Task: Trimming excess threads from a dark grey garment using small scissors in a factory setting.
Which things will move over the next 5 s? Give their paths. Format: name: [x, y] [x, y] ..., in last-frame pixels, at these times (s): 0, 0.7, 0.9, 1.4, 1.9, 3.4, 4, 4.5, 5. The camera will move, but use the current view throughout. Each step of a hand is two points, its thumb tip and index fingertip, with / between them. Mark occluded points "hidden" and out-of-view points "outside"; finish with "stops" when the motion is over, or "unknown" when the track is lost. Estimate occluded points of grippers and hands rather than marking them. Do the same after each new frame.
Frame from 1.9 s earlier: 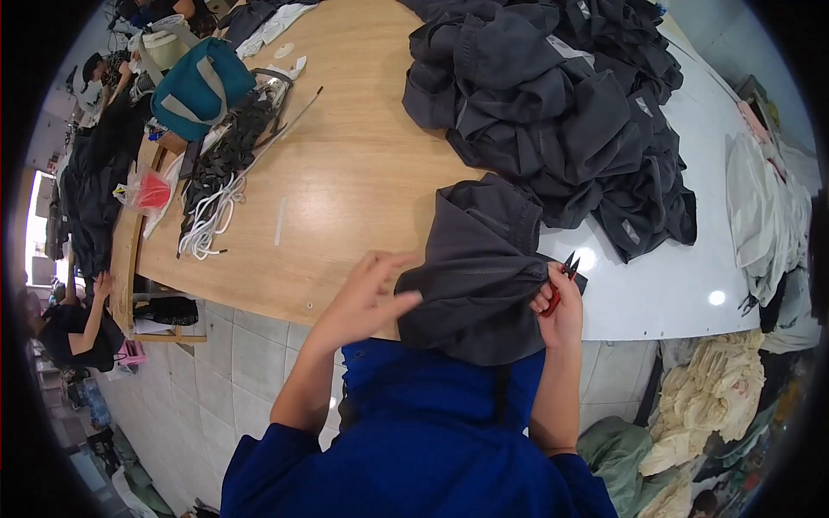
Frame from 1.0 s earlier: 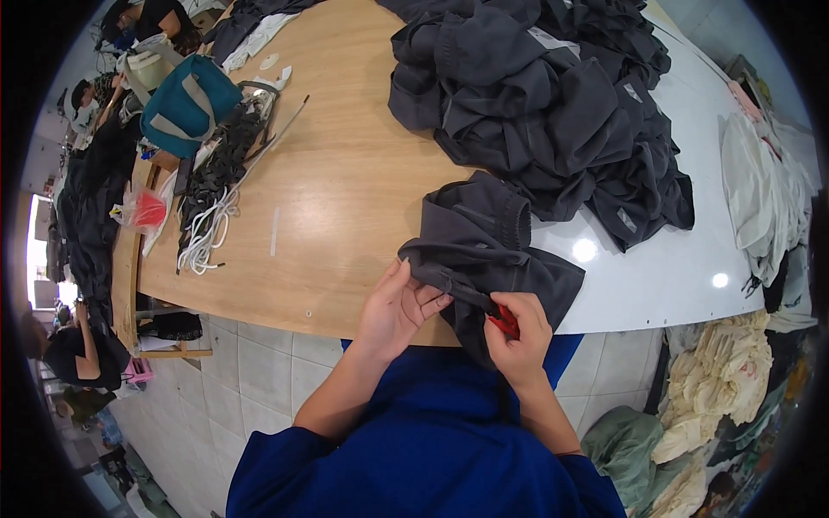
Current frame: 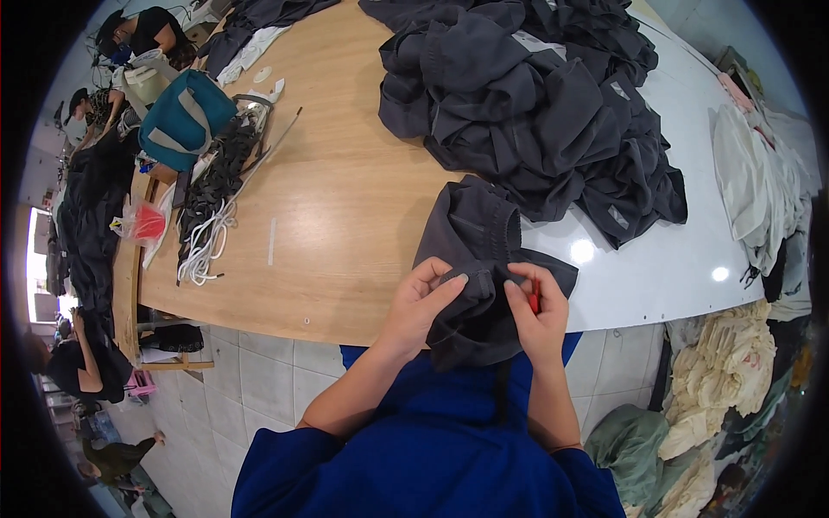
dark grey shorts: [482, 265] [479, 263] [481, 263] [479, 263] [475, 255] [476, 251] [524, 279] [530, 278] [503, 259]
small red thread snips: [534, 298] [541, 298] [529, 307] [508, 308] [517, 297] [521, 322] [466, 312] [464, 310] [488, 326]
left hand: [459, 278]/[457, 278] [455, 296]/[462, 269] [453, 303]/[465, 280] [453, 307]/[465, 284] [454, 298]/[466, 276] [484, 292]/[489, 303] [438, 271]/[437, 261] [441, 270]/[446, 265] [452, 287]/[459, 289]
right hand: [505, 287]/[511, 271] [536, 288]/[530, 271] [509, 314]/[520, 289] [496, 315]/[505, 289] [499, 304]/[508, 280] [491, 308]/[491, 291] [465, 294]/[468, 281] [466, 295]/[473, 290] [470, 304]/[476, 291]

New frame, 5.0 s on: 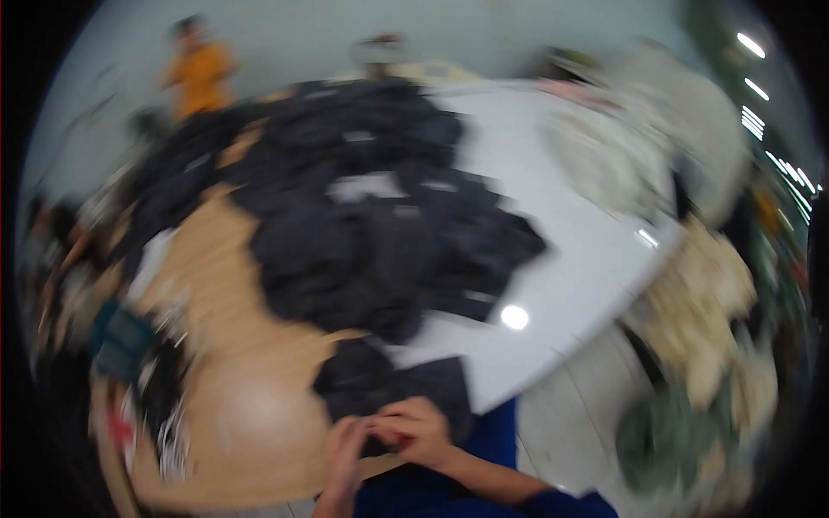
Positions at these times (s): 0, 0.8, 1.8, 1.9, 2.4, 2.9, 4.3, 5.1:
dark grey shorts: [389, 388] [366, 398] [361, 394] [362, 394] [362, 395] [373, 392] stops
left hand: [362, 425]/[369, 424] [371, 419]/[378, 423] [339, 426]/[346, 429] [340, 427]/[347, 429] [342, 428]/[350, 430] [351, 427]/[356, 429] [365, 431]/[362, 419] [370, 437]/[364, 425]
right hand: [379, 433]/[376, 422] [429, 391]/[431, 399] [398, 439]/[387, 418] [400, 438]/[389, 417] [400, 435]/[388, 420] [406, 435]/[396, 421] stops

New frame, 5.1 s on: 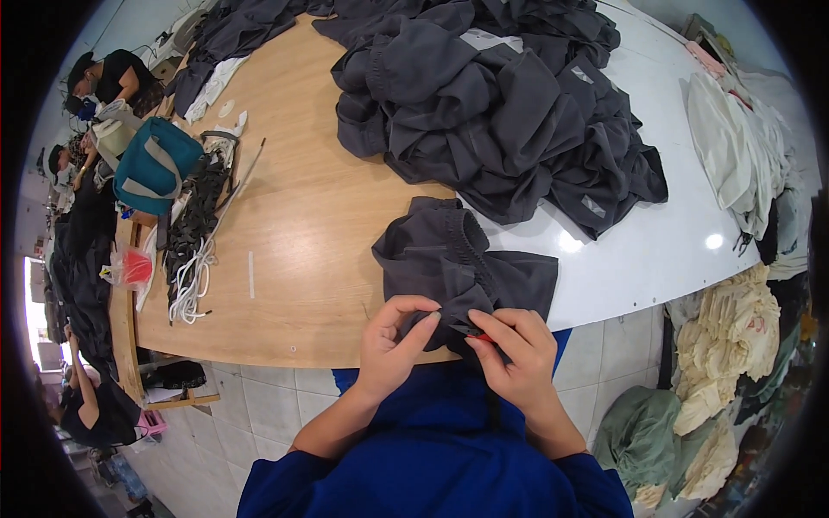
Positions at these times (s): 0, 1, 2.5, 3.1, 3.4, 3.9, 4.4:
small red thread snips: [479, 337] [532, 339] [487, 337] [523, 303] [481, 351] [501, 337] [480, 340]
left hand: [434, 323]/[433, 306] [423, 325]/[421, 306] [422, 334]/[417, 316] [420, 323]/[406, 287] stops
right hand: [474, 337]/[477, 316] [502, 317]/[505, 316] [460, 329]/[457, 316] [501, 308]/[497, 290] [449, 348]/[463, 340] [482, 359]/[484, 319] [469, 346]/[474, 319]

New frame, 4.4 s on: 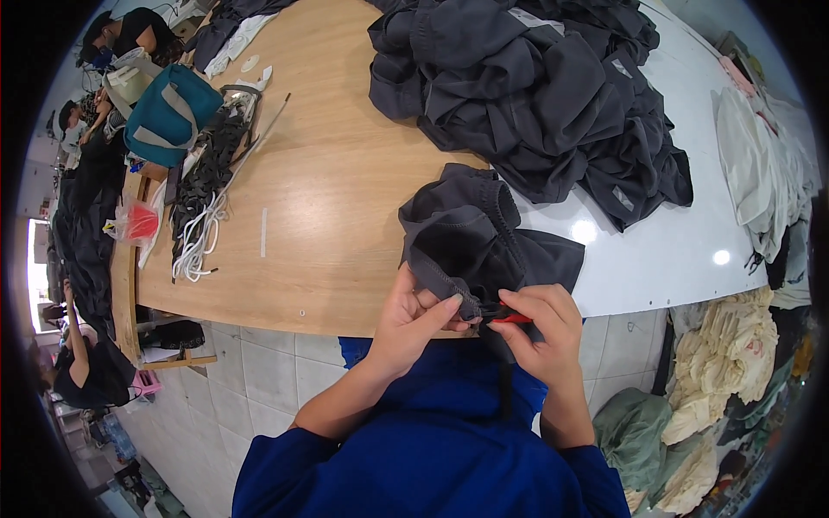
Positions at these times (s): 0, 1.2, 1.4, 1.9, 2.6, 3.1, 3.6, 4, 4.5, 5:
dark grey shorts: [477, 246] [479, 250] [480, 248] [470, 257] [454, 262] [387, 244] [426, 261] [426, 261] [426, 261] [398, 250]
small red thread snips: [508, 319] [530, 323] [500, 342] [546, 331] [536, 305] [478, 329] [586, 287] [591, 273] [619, 287] [580, 263]
left hand: [452, 302]/[440, 256] [453, 303]/[442, 269] [450, 299]/[440, 264] [409, 295]/[394, 263] [398, 286]/[388, 287] [234, 241]/[242, 211] [194, 185]/[205, 142] [382, 302]/[369, 233] [450, 352]/[445, 269] [358, 253]/[342, 241]
right hand: [495, 324]/[505, 296] [497, 332]/[518, 299] [465, 340]/[485, 301] [515, 312]/[515, 325] [530, 293]/[529, 286] [484, 329]/[480, 313] [598, 262]/[587, 245] [587, 262]/[578, 250] [611, 272]/[612, 268] [578, 256]/[580, 238]

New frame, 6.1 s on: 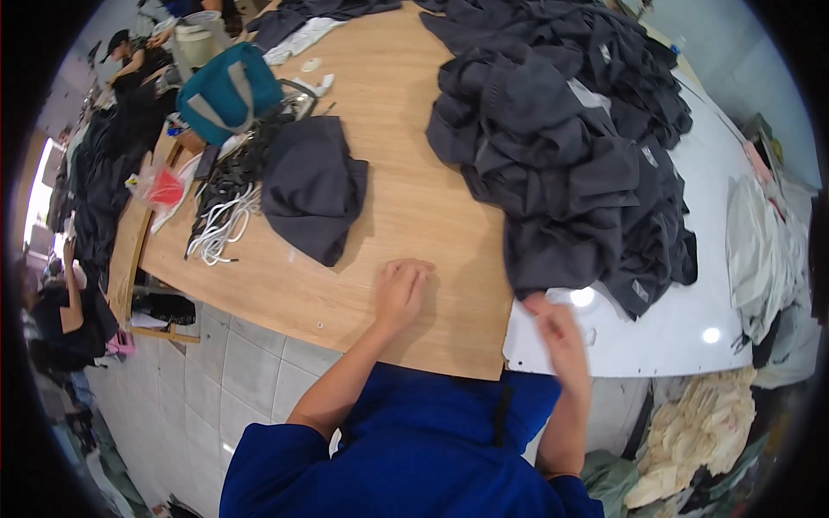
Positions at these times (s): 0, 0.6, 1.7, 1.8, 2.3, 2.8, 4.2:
dark grey shorts: [554, 253] [485, 301] [460, 308] stops
small red thread snips: hidden hidden hidden [540, 348] [536, 361] [532, 365] [533, 383]
left hand: [425, 275]/[428, 274] [438, 308]/[446, 285] [494, 308]/[505, 301] [493, 323]/[499, 304] [485, 329]/[494, 312] [482, 324]/[507, 324] [491, 366]/[512, 342]
right hand: [537, 319]/[530, 302] [525, 351]/[528, 339] [542, 348]/[553, 319] [538, 354]/[545, 329] [531, 368]/[533, 343] [522, 369]/[527, 342] [501, 372]/[502, 357]

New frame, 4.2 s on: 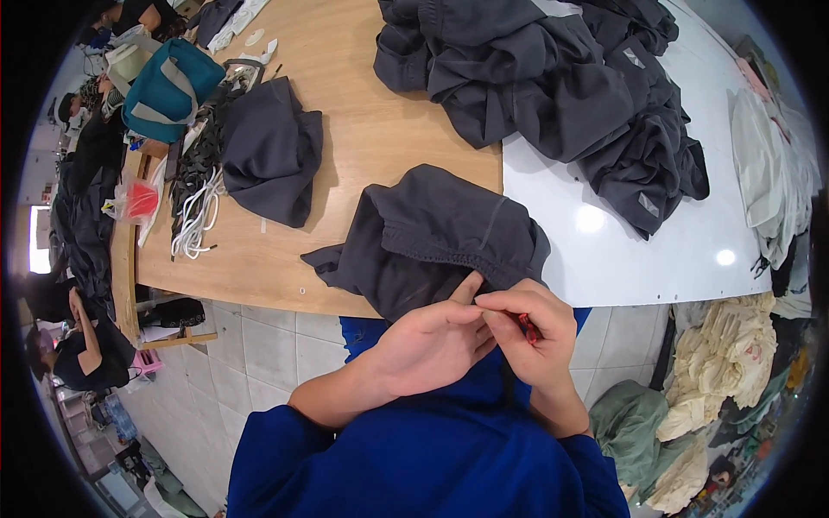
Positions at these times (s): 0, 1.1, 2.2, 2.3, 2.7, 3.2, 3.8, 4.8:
small red thread snips: [527, 326] [532, 333] [537, 342] [537, 341] [539, 342] [536, 341] [533, 316] [548, 348]
left hand: [472, 309]/[501, 276] [470, 314]/[499, 265] [474, 315]/[490, 268] [479, 316]/[487, 270] [484, 316]/[483, 271] [481, 314]/[490, 275] [475, 302]/[517, 300] [479, 335]/[502, 290]
right hand: [487, 316]/[484, 298] [480, 320]/[484, 304] [489, 323]/[486, 307] [490, 321]/[488, 305] [494, 318]/[492, 304] [493, 316]/[490, 304] [495, 308]/[485, 297] [490, 346]/[485, 331]

